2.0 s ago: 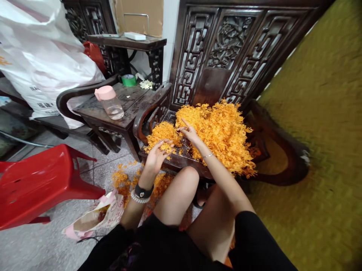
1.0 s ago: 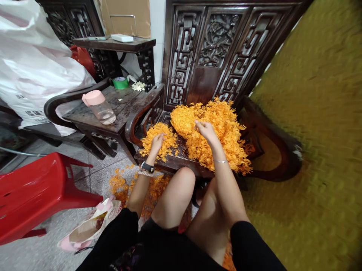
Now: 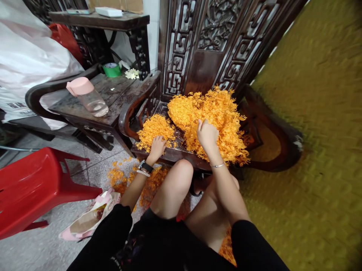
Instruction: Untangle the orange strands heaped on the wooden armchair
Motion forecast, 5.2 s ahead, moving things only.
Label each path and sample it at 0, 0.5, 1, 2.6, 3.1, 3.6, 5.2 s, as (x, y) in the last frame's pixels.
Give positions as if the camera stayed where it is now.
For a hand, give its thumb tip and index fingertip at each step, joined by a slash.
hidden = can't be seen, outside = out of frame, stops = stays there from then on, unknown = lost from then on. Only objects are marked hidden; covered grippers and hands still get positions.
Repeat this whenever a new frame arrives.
thin orange plastic strand: hidden hidden (181, 146) (235, 186) outside outside hidden
left hand: (168, 144)/(168, 145) (162, 123)/(162, 122) (175, 123)/(177, 128) (216, 154)/(220, 141) (192, 170)/(196, 170) (157, 130)/(151, 125) (224, 187)/(210, 187)
right hand: (199, 121)/(203, 124) (183, 131)/(188, 133) (180, 125)/(185, 134) (251, 168)/(249, 184) outside (293, 265)/outside (237, 171)/(241, 171)

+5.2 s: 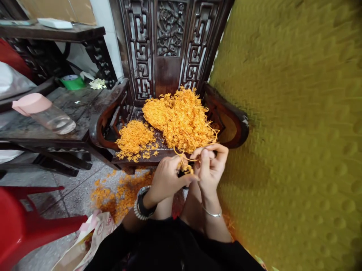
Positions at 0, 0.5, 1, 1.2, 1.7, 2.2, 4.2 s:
thin orange plastic strand: (190, 160) (242, 202) hidden hidden hidden hidden hidden
left hand: (195, 165)/(187, 170) (132, 144)/(134, 143) (146, 135)/(136, 126) (175, 139)/(170, 129) (190, 134)/(183, 121) (183, 132)/(179, 123) (198, 140)/(202, 144)
right hand: (201, 150)/(204, 149) (248, 193)/(247, 194) (222, 156)/(216, 157) (188, 135)/(189, 136) (198, 128)/(198, 133) (211, 136)/(216, 145) unknown

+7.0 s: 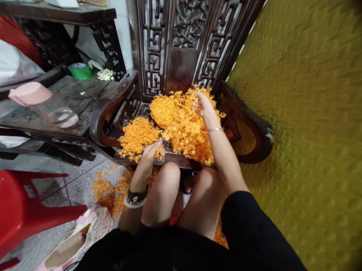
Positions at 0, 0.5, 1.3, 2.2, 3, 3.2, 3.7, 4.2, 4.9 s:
tangled bunch of orange flower strands: (192, 124) (168, 146) (154, 147) (166, 167) (167, 152) (178, 154) (184, 196) (176, 221) (183, 235)
left hand: (163, 141)/(163, 157) (166, 135)/(165, 139) (149, 119)/(147, 126) (137, 98)/(140, 101) (170, 137)/(168, 137) (167, 146)/(161, 151) (159, 196)/(157, 192) (149, 226)/(137, 211) outside
right hand: (193, 93)/(195, 102) (171, 147)/(168, 134) (157, 145)/(158, 151) (164, 145)/(173, 155) (171, 140)/(175, 146) (176, 134)/(188, 142) (192, 180)/(207, 195) (177, 211)/(187, 227) unknown

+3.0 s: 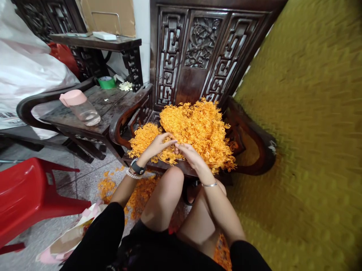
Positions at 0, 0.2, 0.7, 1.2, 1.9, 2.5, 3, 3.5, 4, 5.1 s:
tangled bunch of orange flower strands: (172, 154) (182, 157) (184, 187) (175, 207) (180, 220) (185, 231) (243, 185) (191, 177) (250, 170) (203, 164)
left hand: (176, 141)/(174, 141) (173, 148)/(166, 153) (163, 185)/(160, 184) (152, 209)/(142, 198) (99, 248)/(111, 252) (185, 198)/(187, 169) (129, 154)/(131, 164) (185, 158)/(182, 165) (151, 150)/(149, 164) (151, 137)/(150, 143)
right hand: (176, 143)/(180, 150) (181, 138)/(192, 147) (191, 172)/(204, 188) (177, 196)/(185, 214) unknown

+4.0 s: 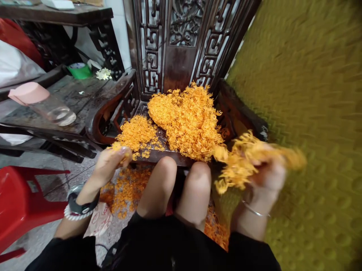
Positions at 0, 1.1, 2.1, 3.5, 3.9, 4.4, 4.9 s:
tangled bunch of orange flower strands: (242, 160) (193, 157) (181, 154) hidden (196, 169) (182, 169) (207, 179)
left hand: (132, 149)/(132, 164) (135, 132)/(136, 138) (164, 139)/(168, 137) (123, 130)/(125, 143) (126, 127)/(125, 131) (179, 154)/(181, 134) (184, 176)/(175, 186)
right hand: (247, 139)/(244, 156) (220, 134)/(218, 149) (205, 136)/(199, 148) unknown

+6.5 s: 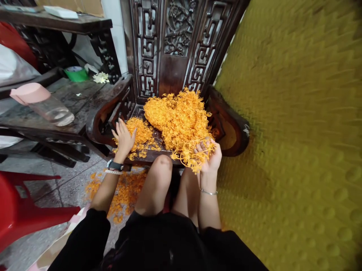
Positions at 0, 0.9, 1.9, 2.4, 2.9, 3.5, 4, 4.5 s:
tangled bunch of orange flower strands: (194, 154) (182, 153) (198, 165) (260, 174) (191, 164) (183, 155) (178, 178) (176, 166)
left hand: (141, 130)/(125, 120) (170, 147)/(172, 147) (149, 155)/(144, 167) unknown
right hand: (214, 136)/(210, 148) (208, 152)/(208, 153) (227, 142)/(232, 155) (299, 158)/(289, 174) (212, 130)/(209, 143) (202, 124)/(203, 138) (185, 132)/(190, 143) (179, 115)/(186, 126)

